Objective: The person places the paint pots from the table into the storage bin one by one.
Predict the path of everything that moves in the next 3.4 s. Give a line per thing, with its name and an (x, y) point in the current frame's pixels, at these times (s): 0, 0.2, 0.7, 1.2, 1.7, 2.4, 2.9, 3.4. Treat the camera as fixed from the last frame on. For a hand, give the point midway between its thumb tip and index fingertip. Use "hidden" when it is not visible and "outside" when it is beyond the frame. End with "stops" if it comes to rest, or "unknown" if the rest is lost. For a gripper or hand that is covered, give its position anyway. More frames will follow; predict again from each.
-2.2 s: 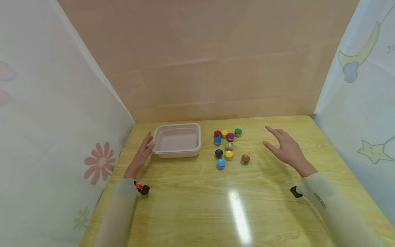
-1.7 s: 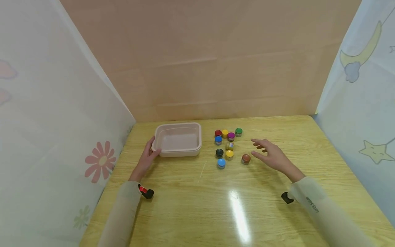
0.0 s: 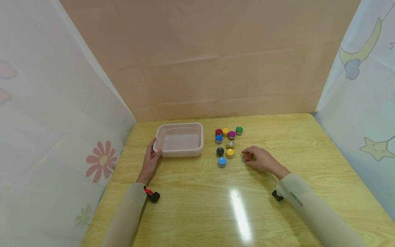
brown-lidded paint pot: (246, 157) (247, 157) (247, 156) (246, 145) (247, 138) (247, 136) (246, 134) (239, 133)
right hand: (248, 159) (248, 159) (248, 158) (246, 147) (247, 138) (247, 135) (246, 134) (241, 132)

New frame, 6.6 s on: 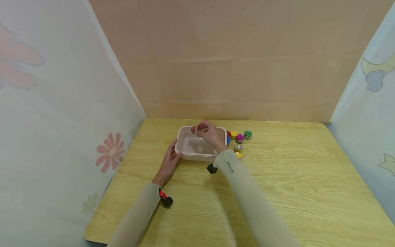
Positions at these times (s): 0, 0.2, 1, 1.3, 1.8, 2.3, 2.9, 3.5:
brown-lidded paint pot: (194, 130) (193, 132) (190, 138) stops
right hand: (199, 130) (197, 132) (193, 139) (193, 140) (193, 140) (194, 139) (209, 130) (245, 124)

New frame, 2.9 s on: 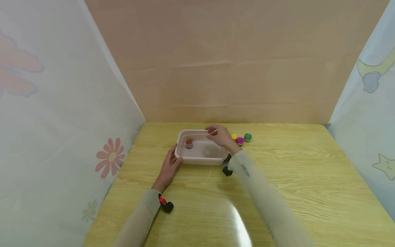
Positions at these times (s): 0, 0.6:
right hand: (209, 133) (245, 127)

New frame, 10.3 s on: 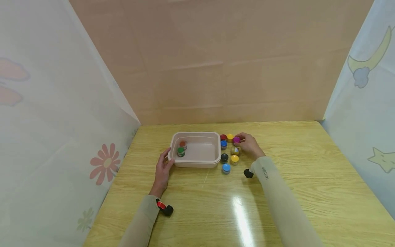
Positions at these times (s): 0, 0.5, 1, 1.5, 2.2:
magenta-lidded paint pot: (236, 141) (238, 138) (242, 130) (244, 125) (245, 119)
right hand: (239, 141) (241, 138) (244, 130) (247, 122) (245, 117)

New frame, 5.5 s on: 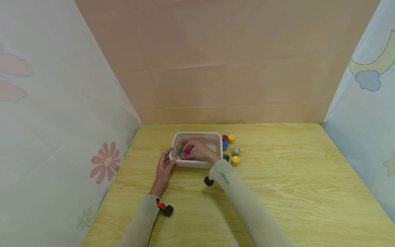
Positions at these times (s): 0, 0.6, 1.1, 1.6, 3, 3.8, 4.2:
right hand: (186, 156) (186, 157) (186, 157) (187, 153) (238, 146) (236, 151) (236, 150)

